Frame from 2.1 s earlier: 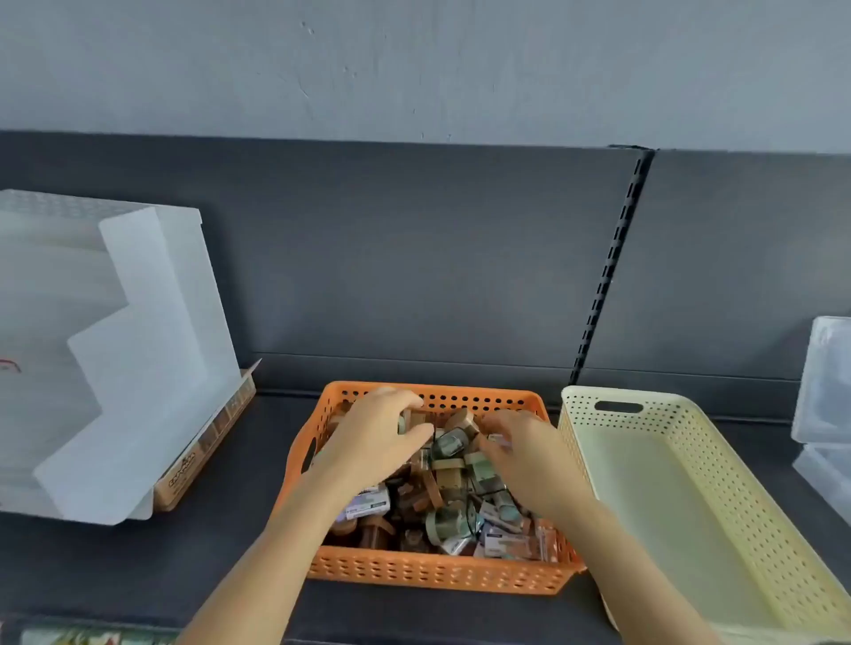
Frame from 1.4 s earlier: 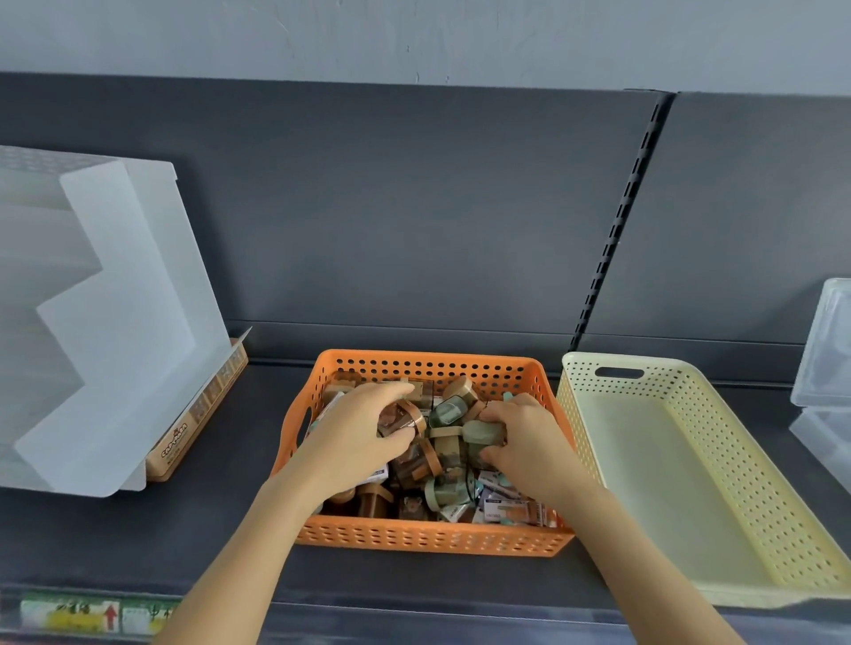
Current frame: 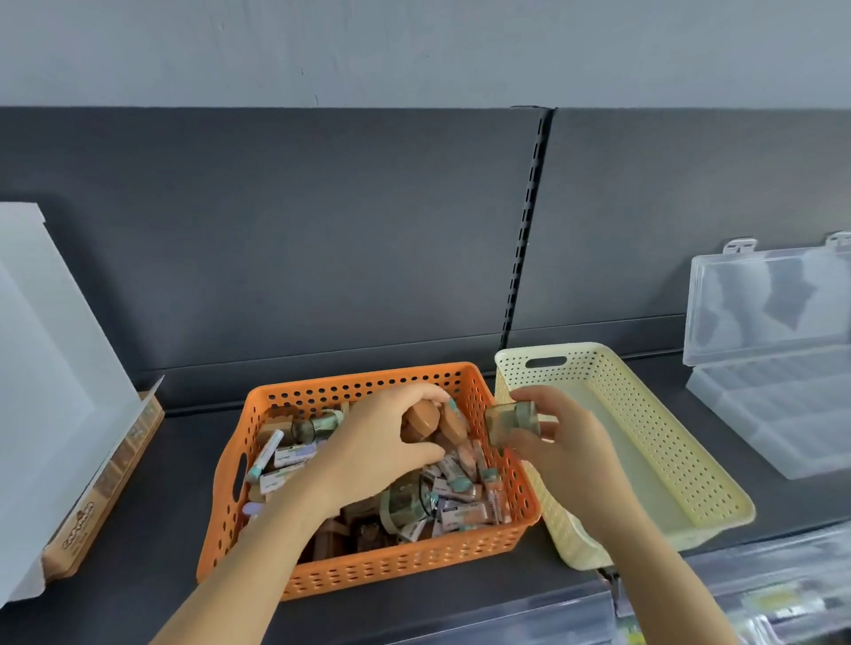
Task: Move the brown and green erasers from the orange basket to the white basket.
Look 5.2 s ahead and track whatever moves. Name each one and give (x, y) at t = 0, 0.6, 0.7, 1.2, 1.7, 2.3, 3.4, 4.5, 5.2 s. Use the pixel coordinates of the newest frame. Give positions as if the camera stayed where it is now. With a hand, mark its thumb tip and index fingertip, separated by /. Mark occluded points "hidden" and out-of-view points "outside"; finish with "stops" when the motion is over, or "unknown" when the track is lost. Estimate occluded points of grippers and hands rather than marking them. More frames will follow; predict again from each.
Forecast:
green translucent eraser case: (512, 423) (619, 413) (613, 415) (609, 420) stops
brown translucent eraser case: (420, 420) (558, 410) (562, 411) (553, 408) stops
green translucent eraser case: (398, 424) (398, 424) (398, 424) (398, 424) (398, 424) (398, 424) (368, 420) (565, 456) (565, 456)
green translucent eraser case: (406, 503) (406, 503) (406, 503) (406, 503) (406, 503) (406, 503) (422, 460) (599, 465) (599, 465)
brown translucent eraser case: hidden hidden hidden hidden (434, 429) (431, 433) hidden hidden (645, 458)
left hand: (446, 444)/(458, 390) (554, 415)/(565, 393) (551, 415)/(567, 394) (497, 397)/(503, 346) (387, 438)/(388, 401) (389, 430)/(394, 399) (362, 428)/(365, 385) (560, 431)/(571, 385) (349, 468)/(352, 417)
right hand: (514, 431)/(507, 393) (621, 407)/(615, 405) (616, 411)/(611, 409) (573, 394)/(565, 357) (435, 433)/(435, 428) (432, 437)/(425, 401) (428, 476)/(422, 425) (612, 450)/(609, 430) (428, 446)/(411, 400)

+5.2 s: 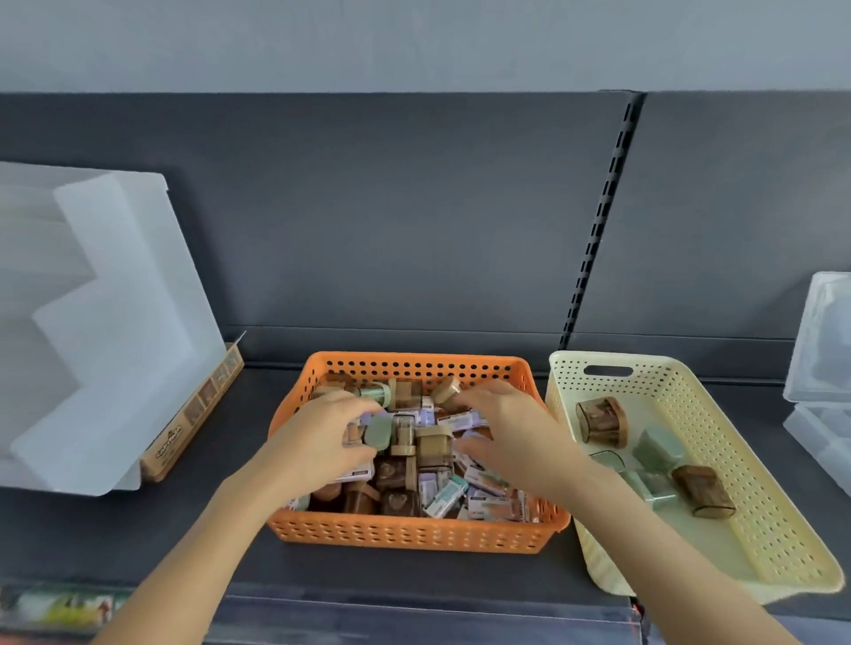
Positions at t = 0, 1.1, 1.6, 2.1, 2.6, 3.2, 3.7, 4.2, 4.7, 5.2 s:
green translucent eraser case: (374, 395) (372, 390) (389, 391) (585, 403) (590, 452) stops
brown translucent eraser case: (449, 394) (449, 394) (486, 385) (658, 426) (644, 423) hidden hidden hidden hidden hidden
tan translucent eraser case: (433, 446) (433, 446) (496, 435) hidden hidden hidden (686, 478) stops
brown translucent eraser case: hidden hidden hidden hidden hidden (448, 408) (410, 384) (387, 393) (541, 396) (595, 411)
tan translucent eraser case: hidden hidden (461, 391) (461, 391) (461, 391) (461, 391) (474, 387) (471, 390) (616, 368) (651, 401)
left hand: (378, 441)/(388, 395) (382, 397)/(368, 375) (398, 397)/(386, 370) (605, 418)/(601, 377) (617, 444)/(614, 376) (464, 422)/(452, 375) (417, 385)/(421, 360) (400, 396)/(400, 371) (554, 404)/(555, 377) (595, 410)/(593, 397)
right hand: (454, 434)/(444, 386) (388, 451)/(395, 404) (459, 391)/(489, 360) (647, 440)/(652, 393) (641, 438)/(644, 382) (528, 380)/(527, 345) (466, 389)/(475, 384) (473, 393)/(464, 376) (613, 374)/(615, 350) (669, 407)/(658, 377)

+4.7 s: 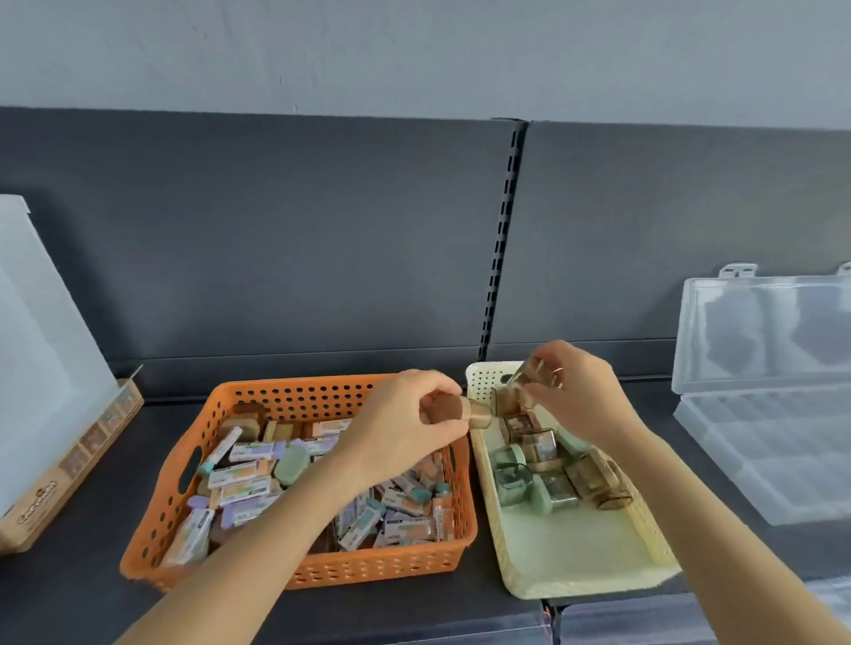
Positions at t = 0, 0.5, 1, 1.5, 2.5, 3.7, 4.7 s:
brown translucent eraser case: (456, 411) (515, 420) (512, 433) hidden hidden hidden hidden
tan translucent eraser case: (535, 376) (569, 406) (560, 394) (554, 399) (539, 412) hidden hidden
brown translucent eraser case: (241, 428) (241, 428) (241, 428) (245, 428) (254, 427) (394, 384) hidden
tan translucent eraser case: (320, 503) (320, 503) (320, 503) (320, 503) (328, 484) (468, 363) hidden
left hand: (468, 418)/(469, 391) (515, 419)/(514, 406) (506, 414)/(502, 372) (371, 433)/(371, 394) (252, 424)/(265, 398) (405, 396)/(399, 362) (488, 418)/(484, 381)
right hand: (528, 383)/(529, 360) (582, 410)/(571, 382) (576, 393)/(571, 396) (472, 392)/(466, 365) (331, 495)/(327, 474) (468, 366)/(478, 345) (527, 402)/(524, 369)

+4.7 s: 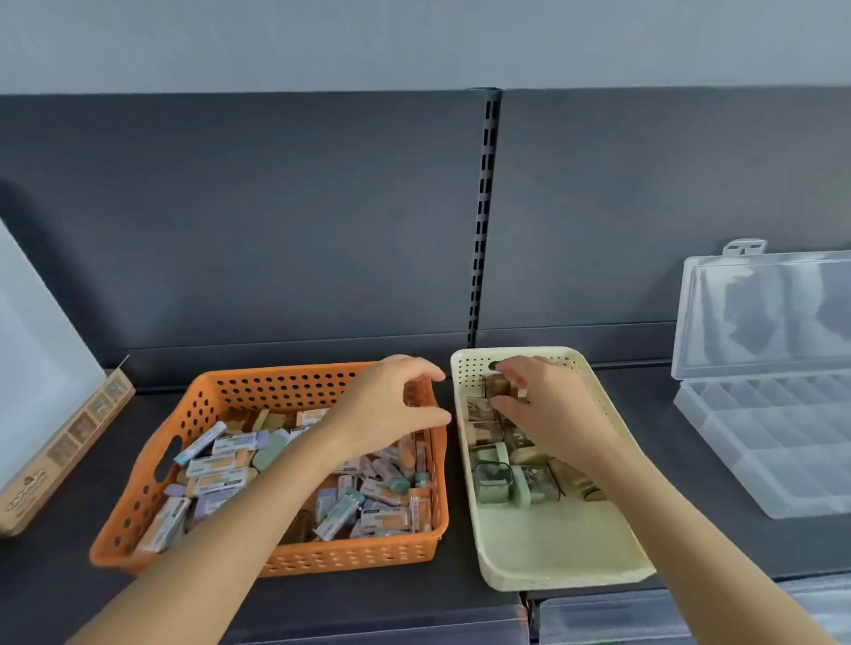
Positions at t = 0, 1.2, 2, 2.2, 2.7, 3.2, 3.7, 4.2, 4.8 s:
green translucent eraser case: (270, 453) (270, 453) (284, 461) (311, 444) (349, 416) (534, 388) (541, 405) hidden hidden
tan translucent eraser case: hidden hidden (242, 490) (245, 488) (295, 447) (477, 425) (511, 431) (516, 434) (523, 438)
left hand: (451, 408)/(450, 369) (229, 502)/(244, 419) (237, 450)/(240, 427) (258, 504)/(254, 462) (302, 464)/(312, 415) (495, 446)/(491, 403) (516, 438)/(514, 386) (345, 452)/(349, 398) (238, 510)/(254, 471)
right hand: (495, 391)/(494, 355) (279, 457)/(271, 426) (277, 477)/(278, 447) (294, 460)/(293, 420) (334, 434)/(330, 405) (530, 398)/(525, 368) (540, 412)/(533, 383) (387, 426)/(384, 389) (260, 532)/(308, 519)

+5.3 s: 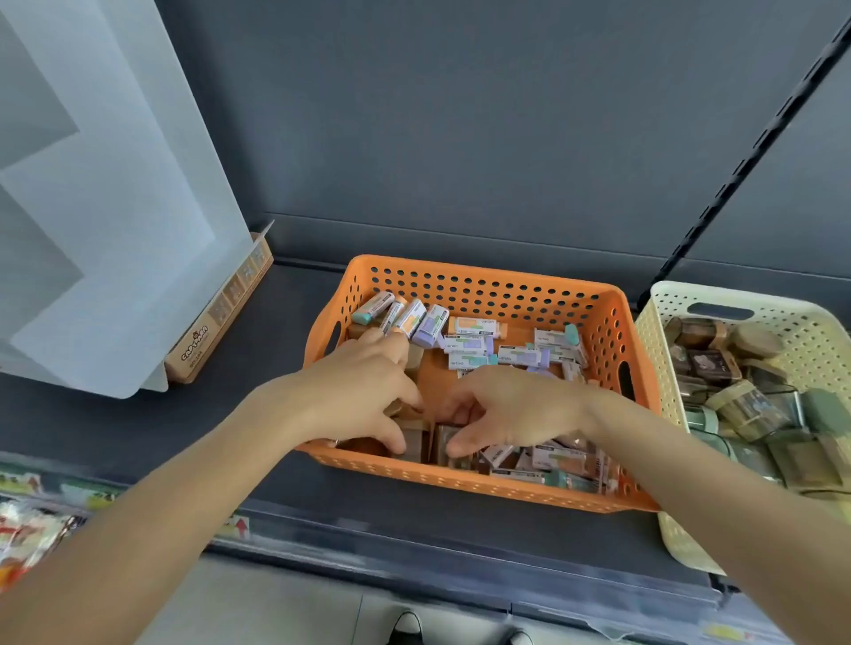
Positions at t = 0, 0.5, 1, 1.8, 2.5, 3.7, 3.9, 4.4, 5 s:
brown translucent eraser case: (455, 446) (484, 376) (545, 330) (762, 362) hidden hidden hidden hidden hidden
brown translucent eraser case: (412, 440) (431, 426) (500, 369) (754, 360) hidden hidden hidden hidden hidden
brown translucent eraser case: (398, 351) (398, 351) (398, 351) (398, 351) hidden (389, 354) (399, 362) (408, 353) (366, 311)
tan translucent eraser case: (424, 373) (424, 373) (424, 373) (424, 373) (424, 373) (451, 368) (460, 370) (463, 381) (416, 400)
left hand: (419, 442)/(434, 399) (439, 427)/(456, 379) (515, 399)/(515, 343) (770, 380)/(744, 327) (490, 340)/(491, 291) (392, 351)/(421, 341) (398, 355)/(421, 344) (415, 371)/(425, 345) (389, 332)/(398, 295)
right hand: (441, 445)/(438, 424) (478, 368)/(471, 349) (556, 331)/(551, 310) (799, 376)/(795, 347) (535, 345)/(528, 316) (446, 381)/(433, 348) (459, 382)/(442, 350) (456, 391)/(438, 356) (398, 415)/(387, 393)

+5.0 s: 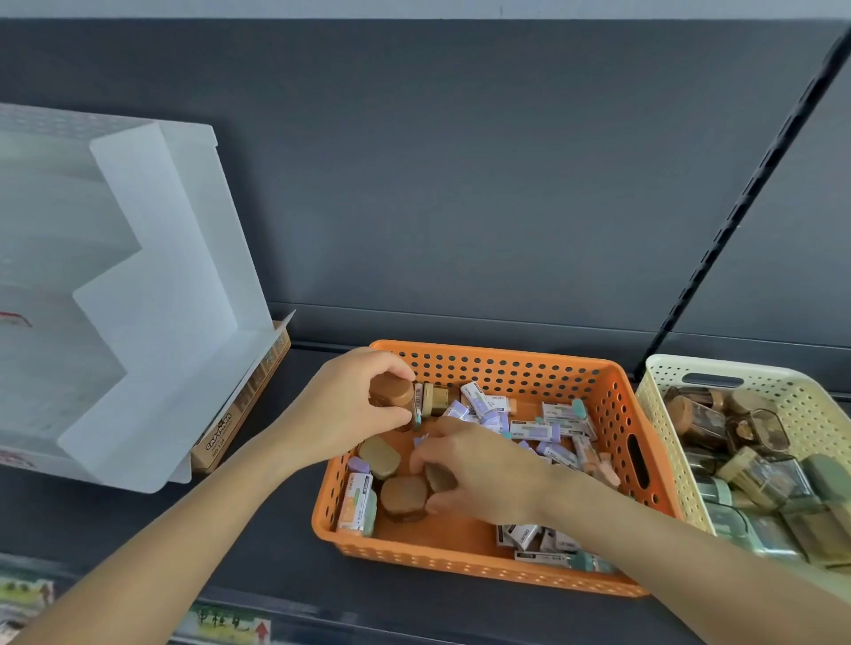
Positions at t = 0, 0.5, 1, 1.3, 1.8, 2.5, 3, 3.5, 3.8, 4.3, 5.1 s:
brown translucent eraser case: (391, 391) (416, 361) (385, 372) (394, 370) (682, 368) (750, 410) hidden hidden hidden hidden hidden
tan translucent eraser case: (440, 476) (434, 497) (428, 509) (481, 468) (792, 403) hidden hidden hidden hidden hidden hidden
brown translucent eraser case: (403, 496) (403, 496) (396, 511) (448, 464) (751, 382) (747, 395) hidden hidden hidden hidden hidden
green translucent eraser case: (368, 513) (368, 513) (368, 513) (368, 513) (368, 513) (368, 513) (368, 513) (368, 513) (368, 513) (396, 490) (412, 449)
left hand: (411, 409)/(418, 374) (434, 380)/(437, 345) (406, 389)/(406, 354) (414, 386)/(415, 350) (683, 395)/(693, 360) (734, 433)/(733, 375) (483, 400)/(489, 353) (354, 418)/(367, 389) (355, 415)/(369, 391) (376, 426)/(386, 396) (430, 457)/(436, 421)
right hand: (422, 492)/(409, 469) (415, 527)/(410, 483) (406, 530)/(380, 486) (446, 492)/(437, 454) (744, 405)/(748, 375) (784, 403)/(752, 377) (603, 391)/(579, 357) (379, 482)/(364, 447) (403, 478)/(340, 472) (432, 450)/(395, 446) (443, 407)/(445, 415)

